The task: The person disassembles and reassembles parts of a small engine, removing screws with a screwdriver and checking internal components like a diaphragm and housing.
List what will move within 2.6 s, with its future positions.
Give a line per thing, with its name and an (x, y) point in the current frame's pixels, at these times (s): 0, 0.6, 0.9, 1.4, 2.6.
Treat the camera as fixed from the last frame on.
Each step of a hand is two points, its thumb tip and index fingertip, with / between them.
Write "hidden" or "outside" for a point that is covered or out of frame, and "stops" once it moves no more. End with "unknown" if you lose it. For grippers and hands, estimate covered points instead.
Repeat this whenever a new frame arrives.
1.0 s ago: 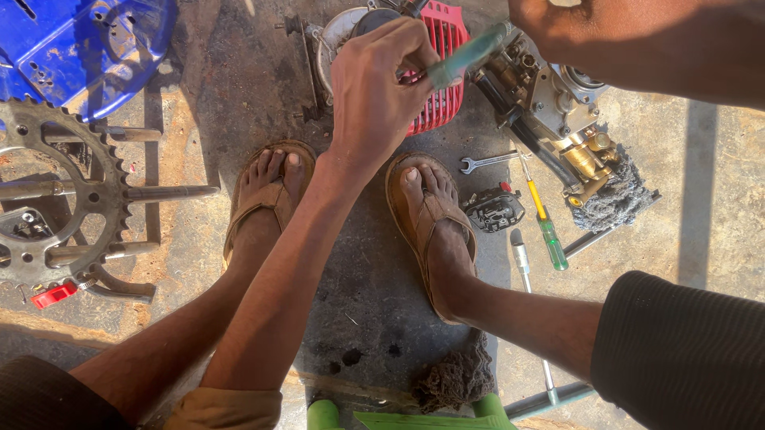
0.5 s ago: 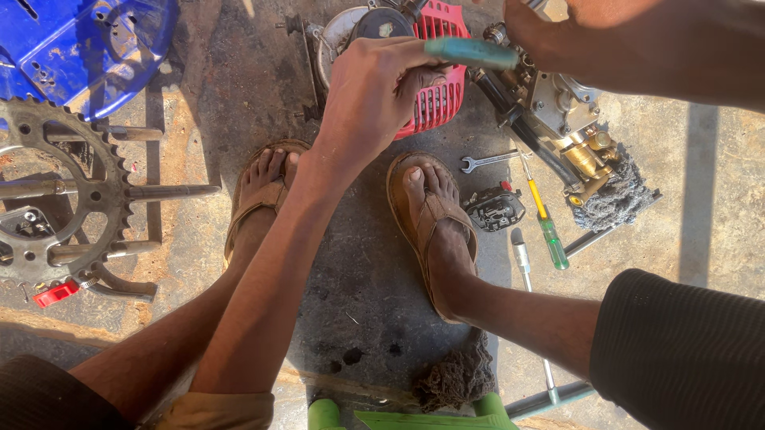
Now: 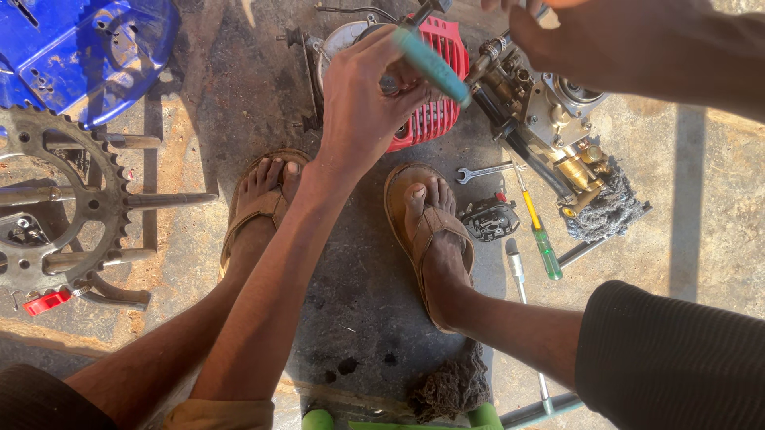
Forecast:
teal T-handle screwdriver: (428, 67) (355, 137) (366, 166) (323, 140) (203, 115)
left hand: (440, 84)/(428, 69) (409, 111)/(407, 90) (402, 92)/(397, 70) (425, 87)/(426, 79) (344, 68)/(339, 67)
right hand: (531, 49)/(521, 24) (491, 117)/(493, 109) (483, 127)/(498, 124) (452, 106)/(435, 69) (483, 199)/(477, 187)

